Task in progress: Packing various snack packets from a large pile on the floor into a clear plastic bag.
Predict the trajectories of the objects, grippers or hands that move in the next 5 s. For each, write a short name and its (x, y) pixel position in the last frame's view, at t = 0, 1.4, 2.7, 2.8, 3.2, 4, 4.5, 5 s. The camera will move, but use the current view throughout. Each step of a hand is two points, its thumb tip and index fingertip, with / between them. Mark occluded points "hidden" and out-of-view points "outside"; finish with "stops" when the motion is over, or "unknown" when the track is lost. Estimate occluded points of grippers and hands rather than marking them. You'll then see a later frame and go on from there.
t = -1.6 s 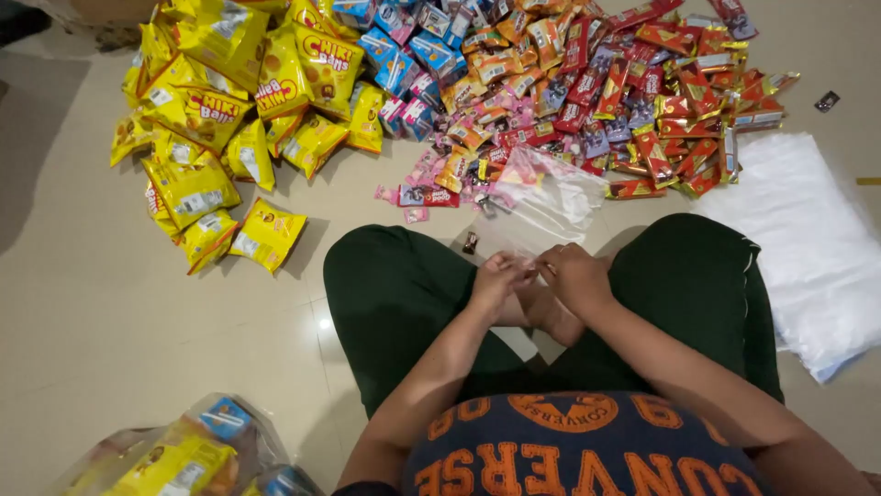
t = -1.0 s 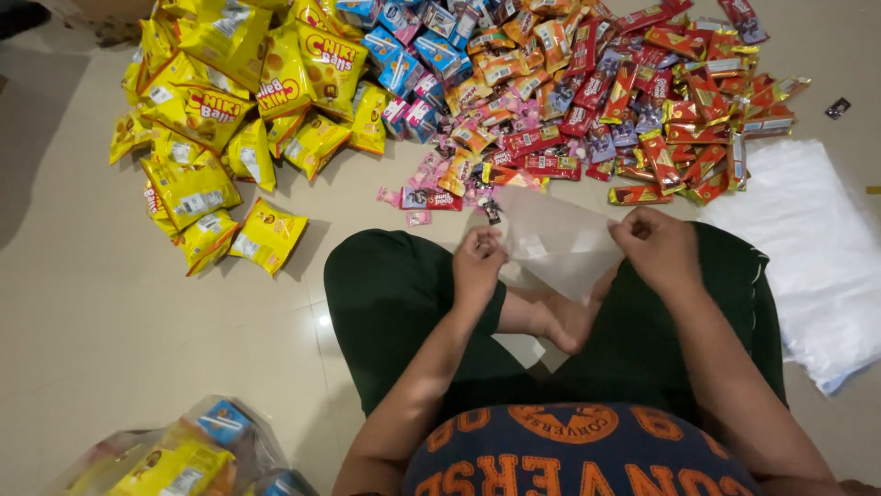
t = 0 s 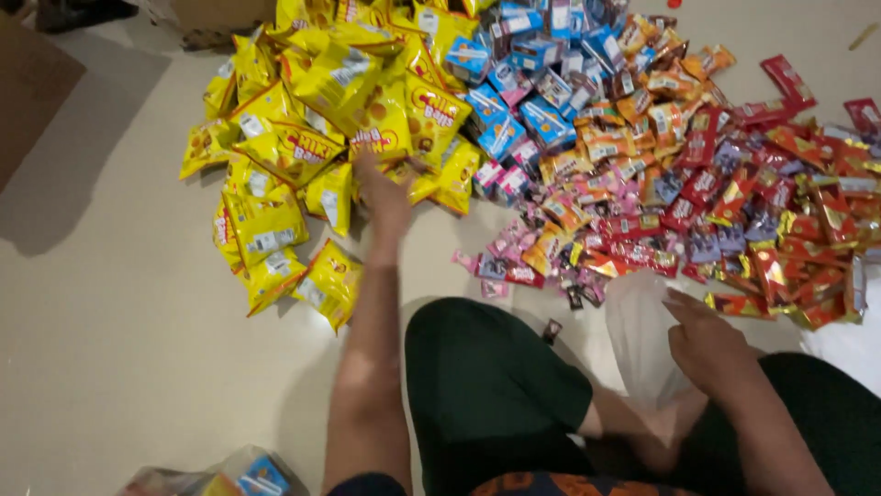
clear plastic bag: (644, 338) (649, 361) (692, 373) (688, 373) (665, 377) (722, 398) (685, 409) (650, 322)
yellow Chiki Balls packet: (337, 83) (624, 314) (629, 379) (626, 371) (665, 374) (734, 410) (686, 407) (630, 342)
left hand: (413, 176)/(363, 151) (573, 299)/(584, 286) (639, 376)/(569, 316) (645, 362)/(564, 307) (598, 355)/(588, 315) (686, 385)/(726, 363) (620, 358)/(641, 338) (568, 301)/(598, 271)
right hand: (677, 326)/(665, 296) (662, 342)/(660, 299) (664, 402)/(660, 316) (657, 403)/(646, 321) (682, 397)/(683, 310) (748, 396)/(731, 330) (790, 431)/(754, 435) (741, 285)/(707, 273)

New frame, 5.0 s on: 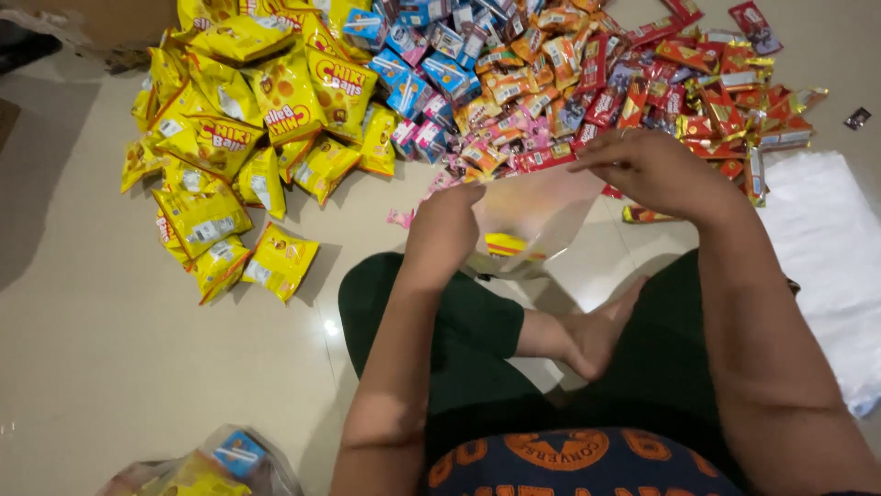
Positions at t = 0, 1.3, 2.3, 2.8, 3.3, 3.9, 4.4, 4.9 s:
clear plastic bag: (530, 223) (483, 214) (489, 265) (484, 266) (548, 240) (575, 286) (566, 269) (550, 278)
yellow Chiki Balls packet: (509, 241) (452, 194) (466, 240) (472, 238) (531, 243) (552, 250) (536, 247) (502, 253)
small blue milk carton: (449, 76) (504, 94) (510, 267) (473, 259) (499, 264) (536, 271) (541, 275) (515, 274)
orange and gold wafer bar: (647, 214) (647, 214) (647, 214) (647, 214) (643, 210) (640, 205) (659, 271) (547, 263)
left hand: (455, 217)/(482, 188) (433, 236)/(430, 170) (446, 274)/(444, 218) (439, 287)/(433, 217) (484, 259)/(486, 200) (528, 293)/(538, 224) (515, 273)/(517, 207) (500, 315)/(512, 248)
right hand: (596, 171)/(569, 168) (522, 110)/(518, 88) (527, 287)/(509, 255) (534, 277)/(512, 265) (607, 193)/(593, 165) (632, 211)/(637, 193) (660, 304)/(691, 244) (610, 256)/(591, 247)

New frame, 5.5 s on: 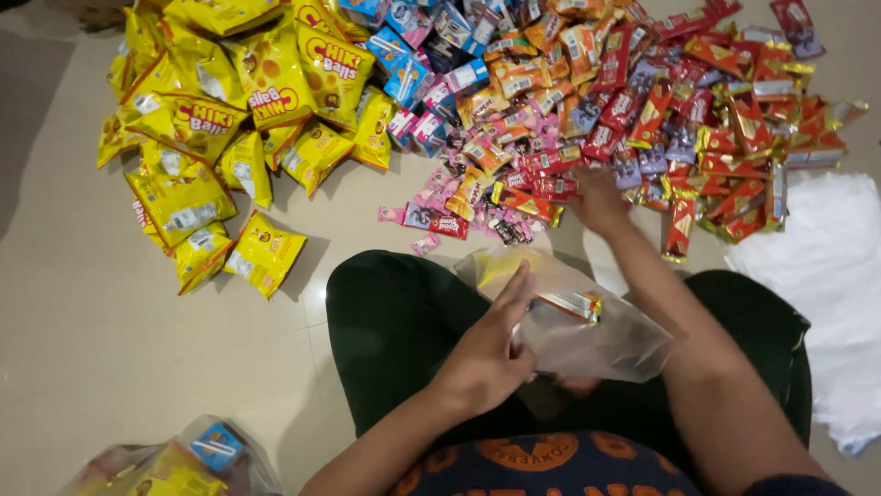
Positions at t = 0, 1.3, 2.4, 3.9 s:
clear plastic bag: (571, 317) (554, 297) (521, 294) (506, 254)
yellow Chiki Balls packet: (512, 271) (536, 282) (474, 241) hidden
orange and gold wafer bar: (569, 304) (562, 289) (529, 286) (515, 248)
red snack packet: (557, 187) (516, 291) (492, 271) (470, 238)
left hand: (529, 354)/(538, 276) (503, 334)/(490, 239) (478, 320)/(484, 257) (469, 283)/(444, 217)
right hand: (570, 198)/(571, 167) (632, 272)/(612, 252) (610, 205)/(614, 207) (552, 104)/(534, 83)

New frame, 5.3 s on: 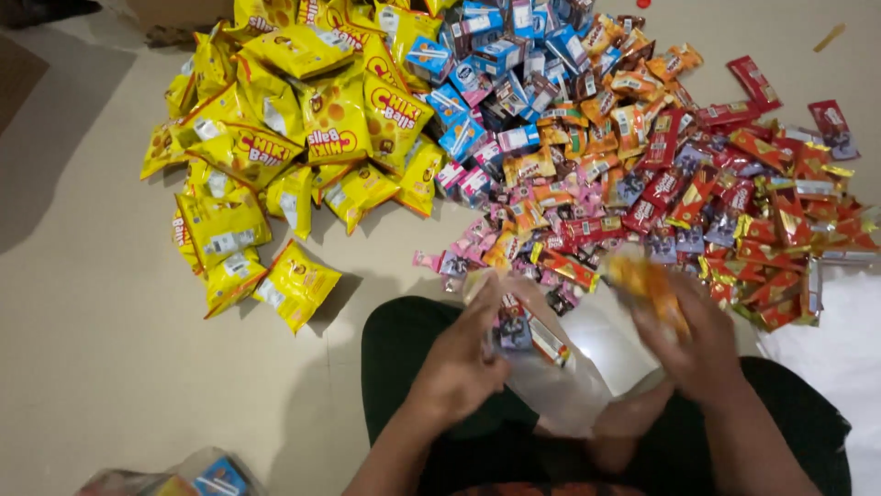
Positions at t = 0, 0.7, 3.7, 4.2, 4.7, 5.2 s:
orange and gold wafer bar: (548, 342) (562, 368) hidden hidden hidden hidden
red snack packet: (512, 324) (517, 370) hidden hidden hidden hidden
small orange snack packet: (647, 289) (528, 348) hidden hidden hidden hidden
clear plastic bag: hidden hidden hidden outside outside (878, 423)
left hand: (499, 367)/(495, 273) (493, 395)/(508, 312) (257, 459)/(211, 448) (588, 427)/(612, 394) stops
right hand: (641, 316)/(653, 268) (609, 357)/(593, 343) (801, 386)/(800, 379) (820, 429)/(832, 422) (861, 446)/(856, 444) outside

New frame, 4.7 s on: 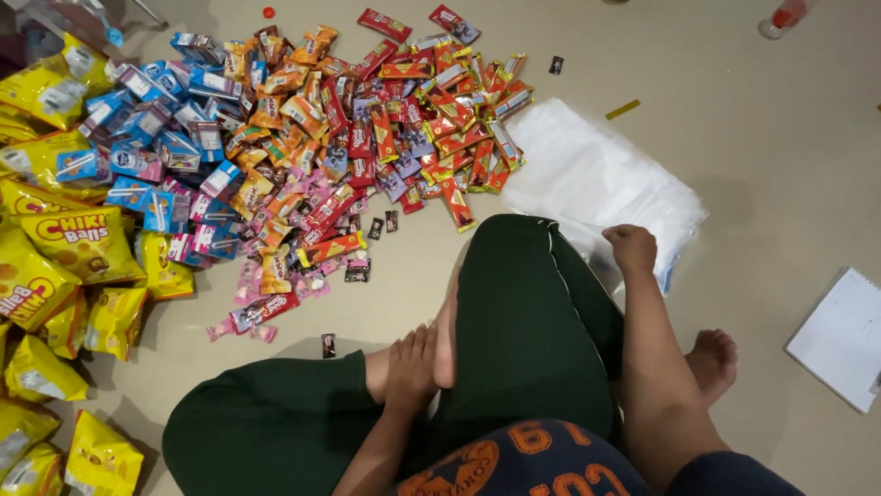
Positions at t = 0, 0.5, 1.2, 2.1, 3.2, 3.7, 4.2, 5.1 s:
clear plastic bag: (606, 193) (600, 210) (429, 320) (386, 336) (376, 306) (362, 294) (367, 300) (382, 310)
small blue milk carton: (216, 241) (216, 241) (216, 241) (216, 241) (216, 241) (216, 241) (202, 219) (331, 343)
left hand: (435, 363)/(433, 327) (436, 366)/(432, 328) (317, 295)/(379, 293) (331, 347)/(304, 331) (320, 311)/(308, 283) (242, 266)/(220, 252) (235, 247)/(223, 240) (324, 334)/(313, 326)
right hand: (605, 233)/(605, 233) (637, 209)/(635, 216) (423, 395)/(418, 384) (382, 341)/(382, 319) (378, 284)/(371, 259) (341, 261)/(336, 246) (351, 294)/(333, 299) (354, 334)/(334, 314)

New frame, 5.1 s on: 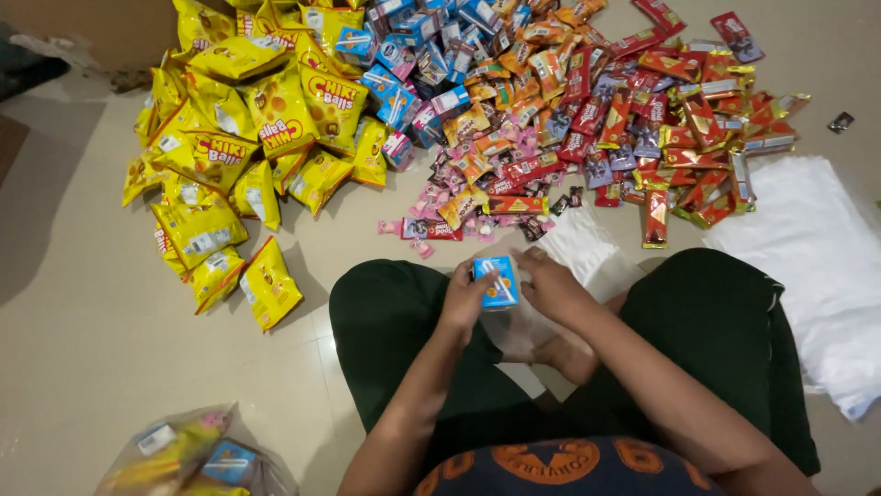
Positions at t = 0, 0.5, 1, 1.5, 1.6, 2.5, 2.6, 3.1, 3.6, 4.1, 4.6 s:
clear plastic bag: (557, 276) (578, 274) (576, 272) (580, 270) (580, 270) (571, 267) (571, 267) (571, 266) (570, 267) (573, 268) (580, 269)
left hand: (498, 271)/(480, 259) (511, 301)/(481, 267) (511, 304)/(466, 268) (509, 305)/(465, 271) (509, 303)/(464, 271) (509, 304)/(464, 273) (510, 304)/(465, 272) (509, 302)/(465, 272) (509, 303)/(463, 273) (504, 304)/(460, 273) (488, 298)/(452, 275)
right hand: (525, 284)/(512, 257) (521, 296)/(510, 274) (521, 302)/(505, 278) (523, 309)/(509, 281) (524, 309)/(509, 282) (521, 328)/(508, 283) (521, 332)/(508, 282) (520, 332)/(507, 281) (521, 334)/(506, 279) (521, 331)/(506, 280) (505, 305)/(498, 300)

